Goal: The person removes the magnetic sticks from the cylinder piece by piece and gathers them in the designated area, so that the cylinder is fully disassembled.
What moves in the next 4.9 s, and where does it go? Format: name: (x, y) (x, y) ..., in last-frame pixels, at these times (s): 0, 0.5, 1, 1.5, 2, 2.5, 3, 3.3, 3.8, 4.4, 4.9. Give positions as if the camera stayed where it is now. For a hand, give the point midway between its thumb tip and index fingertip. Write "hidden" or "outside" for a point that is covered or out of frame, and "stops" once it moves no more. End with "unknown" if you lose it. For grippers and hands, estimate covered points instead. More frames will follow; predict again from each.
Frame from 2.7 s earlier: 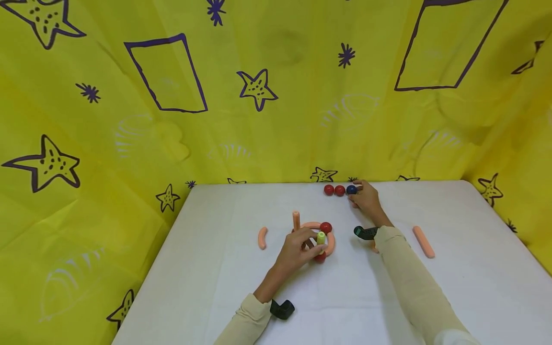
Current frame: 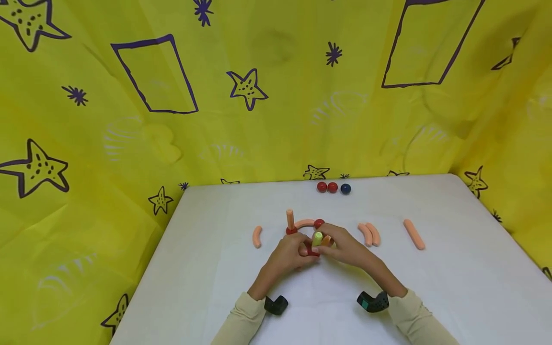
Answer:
lime green straight stick: (317, 241) (327, 241) (327, 241) (327, 241) (330, 237) (329, 233) (337, 230) (359, 222) (412, 220) (424, 232) (421, 233)
right hand: (319, 247) (325, 247) (324, 247) (325, 248) (326, 243) (329, 235) (340, 229) (364, 218) (416, 216) (429, 229) (429, 230)

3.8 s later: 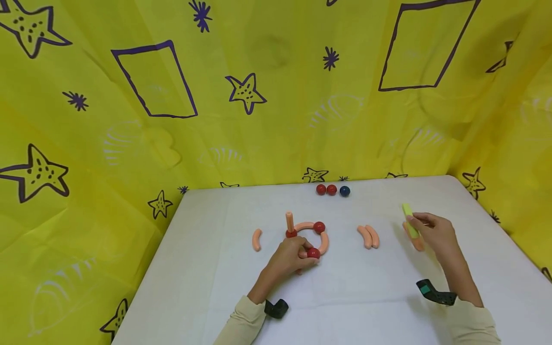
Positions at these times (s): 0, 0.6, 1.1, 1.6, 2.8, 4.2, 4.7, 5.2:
lime green straight stick: (411, 221) (422, 233) stops
peach straight stick: (290, 221) (290, 221) (290, 221) (290, 221) (290, 221) (290, 219) (292, 220) (302, 221)
left hand: (320, 257) (320, 257) (320, 258) (320, 258) (321, 254) (296, 233) stops
right hand: (415, 217) (428, 231) (427, 232) (427, 232) (432, 226) (290, 226) (293, 229) (300, 226)

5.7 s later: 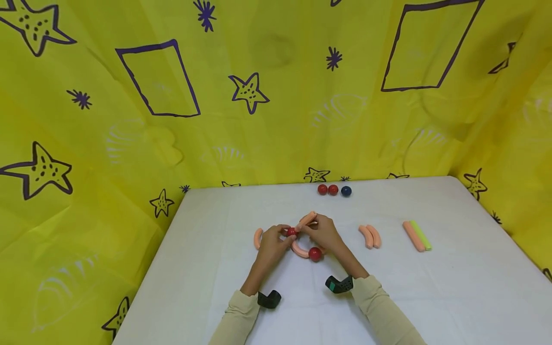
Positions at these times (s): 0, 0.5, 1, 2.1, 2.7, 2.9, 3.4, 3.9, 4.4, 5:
peach straight stick: (306, 220) (306, 221) (308, 220) (332, 213) (382, 214) (407, 216) (431, 230) (426, 231) stops
right hand: (305, 226) (304, 227) (306, 224) (334, 212) (386, 211) (412, 213) (439, 229) (434, 231) (435, 230) (432, 210)

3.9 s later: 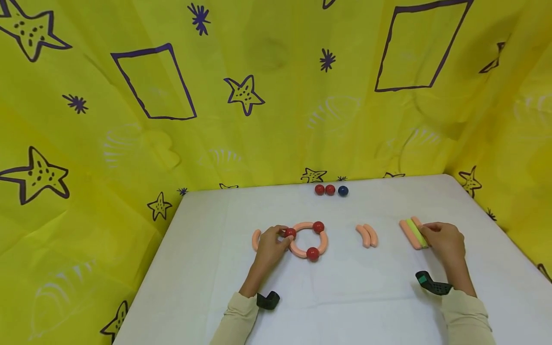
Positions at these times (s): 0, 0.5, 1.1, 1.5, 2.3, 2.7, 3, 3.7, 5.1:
peach curved stick: (324, 242) (324, 242) (324, 242) (324, 242) hidden hidden hidden hidden (323, 254)
left hand: (294, 233) (294, 234) (294, 234) (294, 233) (304, 244) (308, 250) (308, 250) (304, 251) (293, 244)
right hand: (429, 229) (431, 227) (428, 208) (363, 216) (314, 251) (313, 250) (313, 250) (315, 252) (325, 235)

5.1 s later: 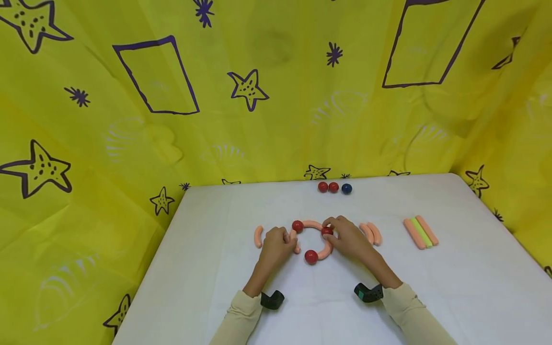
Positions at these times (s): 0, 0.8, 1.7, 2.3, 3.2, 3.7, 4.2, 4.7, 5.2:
peach curved stick: (292, 241) (294, 237) (294, 237) (293, 237) (247, 229) (250, 235) stops
peach curved stick: (312, 224) (321, 238) hidden hidden hidden hidden hidden hidden (320, 236)
peach curved stick: (326, 252) (317, 271) stops
red ball: (298, 226) (308, 233) stops
red ball: (327, 232) (330, 257) stops
red ball: (310, 257) (298, 265) stops
left hand: (296, 242) (299, 239) (302, 237) (302, 235) (254, 226) (254, 229) (257, 230) (255, 224) (293, 229)
right hand: (328, 233) (321, 232) (311, 232) (312, 232) (312, 232) (311, 232) (311, 232) (314, 232) (325, 239)

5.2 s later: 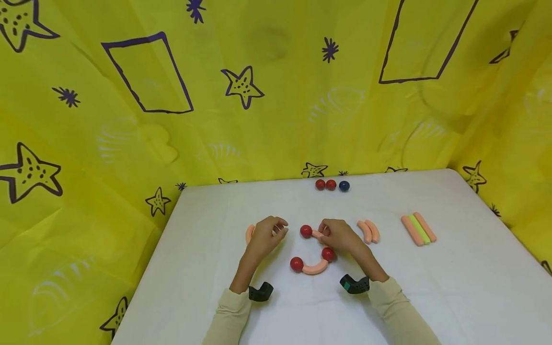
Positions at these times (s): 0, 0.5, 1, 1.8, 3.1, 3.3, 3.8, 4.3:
peach curved stick: (316, 269) (327, 264) stops
red ball: (306, 231) (297, 237) (297, 237) (294, 236) (301, 196) (303, 191) (309, 188) (309, 188)
red ball: (297, 264) (310, 268) stops
left hand: (290, 228) (305, 238) (305, 239) (301, 238) (307, 197) (309, 192) (314, 188) (314, 188)
right hand: (323, 238) (312, 235) stops

